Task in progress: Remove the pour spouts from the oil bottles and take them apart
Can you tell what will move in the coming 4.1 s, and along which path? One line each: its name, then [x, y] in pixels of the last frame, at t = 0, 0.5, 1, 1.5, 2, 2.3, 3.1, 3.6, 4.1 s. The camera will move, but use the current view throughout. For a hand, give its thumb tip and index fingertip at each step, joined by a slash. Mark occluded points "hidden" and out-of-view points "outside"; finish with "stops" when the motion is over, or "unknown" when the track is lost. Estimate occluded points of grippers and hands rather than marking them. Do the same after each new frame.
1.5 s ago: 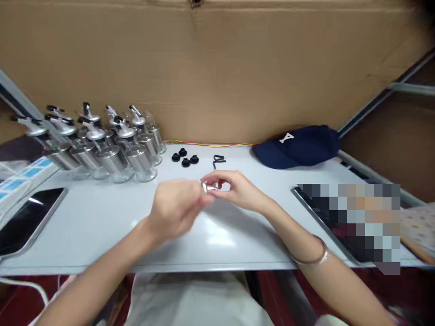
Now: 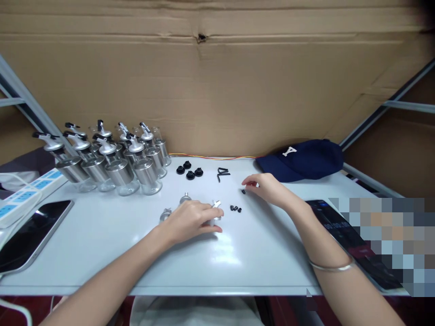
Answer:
small black spout cap: [243, 191] [242, 191] [228, 188] [223, 194] [228, 201] [228, 201] [221, 193] stops
left hand: [221, 231]/[220, 218] [220, 226]/[221, 212] [217, 218]/[219, 209] [219, 221]/[222, 212] [223, 228]/[227, 215] [225, 229]/[229, 217] [220, 218]/[222, 207] [224, 222]/[224, 210] [220, 221]/[222, 209]
right hand: [249, 185]/[243, 187] [246, 191]/[243, 194] [229, 190]/[228, 188] [223, 199]/[221, 194] [228, 200]/[212, 200] [229, 202]/[217, 205] [222, 195]/[219, 192] [222, 195]/[218, 197] [219, 194]/[227, 205]

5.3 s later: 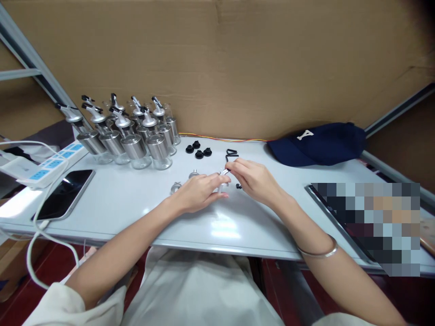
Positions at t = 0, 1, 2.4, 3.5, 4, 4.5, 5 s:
silver pour spout body: [224, 174] [230, 171] [230, 164] [224, 172] [222, 174] [221, 170] [222, 166]
round black stopper: [199, 154] [199, 154] [214, 166] [219, 172] [218, 174] [216, 170] [218, 168]
left hand: [227, 195]/[227, 185] [204, 142]/[192, 152] [208, 172]/[211, 167] [216, 175]/[218, 172] [218, 177]/[220, 175] [215, 174]/[218, 168] [215, 179]/[221, 166]
right hand: [233, 171]/[224, 172] [242, 163]/[242, 177] [237, 160]/[236, 158] [226, 176]/[233, 175] [224, 177]/[229, 176] [225, 171]/[219, 163] [222, 173]/[219, 163]

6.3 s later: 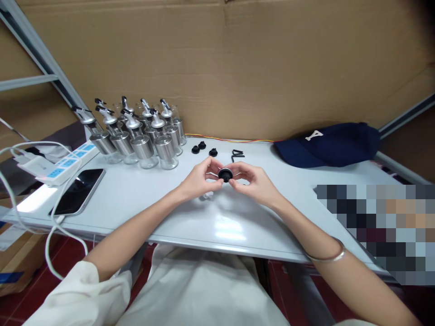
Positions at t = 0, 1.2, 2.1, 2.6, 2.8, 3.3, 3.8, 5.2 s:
thin black spout lever: [232, 159] [232, 159] [232, 159] [232, 159] [232, 159] [236, 165] [237, 168] [228, 161]
left hand: [223, 182]/[222, 171] [228, 190]/[222, 179] [228, 186]/[228, 171] [227, 184]/[230, 172] [223, 179]/[227, 167] [224, 180]/[227, 168] [224, 184]/[221, 151] [224, 186]/[228, 155]
right hand: [229, 182]/[224, 172] [232, 189]/[234, 181] [231, 185]/[239, 177] [230, 178]/[234, 177] [242, 158]/[238, 161] [243, 170]/[236, 172] [244, 171]/[245, 175] [235, 166]/[236, 172]

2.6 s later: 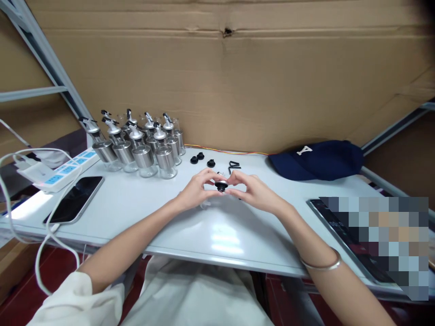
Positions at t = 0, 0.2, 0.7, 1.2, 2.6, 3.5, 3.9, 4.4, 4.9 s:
thin black spout lever: [230, 170] [230, 170] [233, 176] [234, 179] [225, 173] [226, 173] stops
left hand: [224, 195]/[227, 184] [220, 190]/[224, 178] [221, 191]/[224, 180] [221, 195]/[219, 163] [221, 197]/[225, 167] stops
right hand: [226, 190]/[231, 189] [238, 170]/[234, 173] [240, 181]/[232, 183] [241, 182]/[241, 186] [231, 178]/[232, 183] [231, 179]/[223, 172] [228, 181]/[224, 171] [225, 187]/[223, 172] [226, 186]/[226, 171]

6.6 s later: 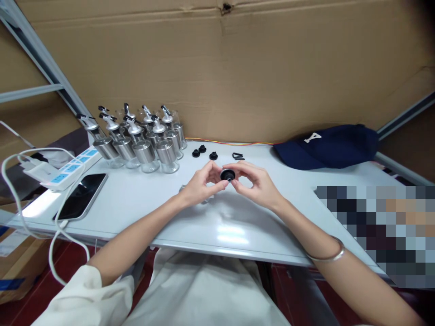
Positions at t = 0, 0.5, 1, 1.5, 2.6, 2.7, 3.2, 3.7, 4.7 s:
silver pour spout body: [228, 170] [226, 169] [237, 157] [233, 164] hidden hidden [228, 172] stops
round black stopper: [228, 175] [227, 174] [237, 166] [235, 171] hidden hidden [233, 174] stops
thin black spout lever: hidden hidden [235, 146] [228, 156] hidden hidden [224, 169] stops
glass bottle with steel sleeve, no spout: hidden hidden hidden hidden hidden hidden outside [130, 160] [149, 151]
glass bottle with steel sleeve, no spout: [180, 134] [180, 134] [180, 134] [180, 134] [177, 133] [178, 134] [171, 114] [162, 161] [164, 150]
left hand: [231, 184]/[221, 177] [224, 181]/[223, 170] [149, 122]/[149, 115] [161, 97]/[166, 98] [162, 123]/[160, 120] [160, 120]/[161, 118] outside [132, 127]/[130, 135] [108, 90]/[113, 89]
right hand: [233, 181]/[223, 171] [229, 183]/[227, 169] [241, 166]/[233, 163] [234, 171]/[229, 167] [174, 121]/[172, 120] [176, 117]/[174, 118] [174, 88]/[176, 89] [159, 142]/[159, 142] [164, 125]/[162, 120]

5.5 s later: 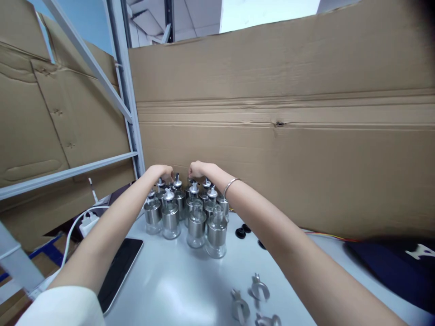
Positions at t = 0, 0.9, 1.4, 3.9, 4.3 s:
glass bottle with steel sleeve, no spout: hidden [137, 151] [155, 220] hidden [154, 217]
glass bottle with steel sleeve, no spout: [191, 184] [182, 161] [171, 231] [174, 217] [174, 217]
left hand: [171, 184]/[171, 182] [109, 106]/[115, 113] [162, 195]/[157, 199] unknown
right hand: [191, 178]/[191, 178] [191, 129]/[186, 131] [166, 216]/[169, 217] unknown

